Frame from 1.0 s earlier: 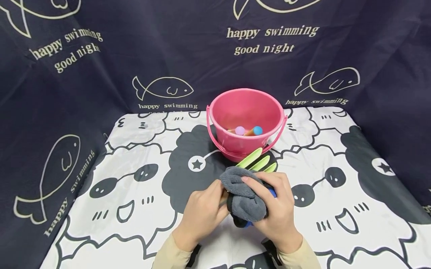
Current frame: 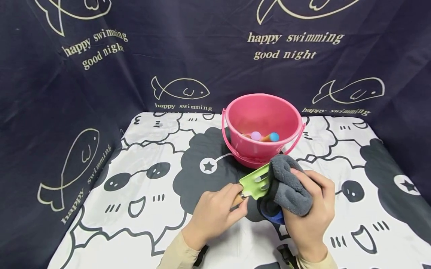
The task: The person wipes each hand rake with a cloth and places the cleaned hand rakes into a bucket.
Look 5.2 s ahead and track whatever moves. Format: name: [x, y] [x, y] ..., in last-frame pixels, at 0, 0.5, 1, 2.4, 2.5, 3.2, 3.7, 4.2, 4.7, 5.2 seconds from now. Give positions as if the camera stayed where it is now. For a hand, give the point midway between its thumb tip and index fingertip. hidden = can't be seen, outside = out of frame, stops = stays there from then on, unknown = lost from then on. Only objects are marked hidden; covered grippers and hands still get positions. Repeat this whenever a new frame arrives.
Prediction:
light green hand rake with wooden handle: [251, 188] [249, 184] [244, 176] [258, 170] [258, 169] [243, 183] [248, 186] [248, 186] [248, 186] [243, 180]
gray and blue cloth: [287, 188] [293, 185] [294, 191] [251, 201] [252, 200] [264, 195] [279, 191] [286, 189] [286, 188] [292, 186]
left hand: [247, 198] [245, 195] [240, 184] [238, 195] [239, 195] [244, 192] [243, 192] [242, 193] [242, 192] [241, 188]
right hand: [295, 178] [302, 176] [305, 183] [253, 199] [253, 198] [267, 190] [285, 184] [293, 181] [295, 180] [301, 178]

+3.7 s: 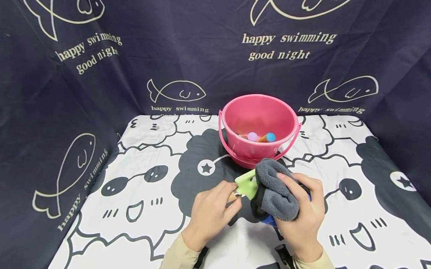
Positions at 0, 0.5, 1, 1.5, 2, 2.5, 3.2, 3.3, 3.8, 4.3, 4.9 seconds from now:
light green hand rake with wooden handle: [246, 187] [246, 187] [246, 187] [241, 181] [242, 179] [257, 168] [240, 182] [243, 185] [238, 184] [234, 111] hidden
gray and blue cloth: [276, 191] [283, 189] [283, 188] [289, 186] [289, 205] [248, 199] [263, 193] [271, 189] [276, 185] [273, 185] [269, 187]
left hand: [241, 193] [240, 194] [240, 193] [239, 189] [238, 185] [235, 192] [239, 191] [238, 191] [229, 186] [235, 114] [256, 133]
right hand: [281, 185] [290, 181] [291, 180] [298, 179] [298, 195] [252, 196] [269, 187] [277, 183] [282, 179] [278, 179] [274, 181]

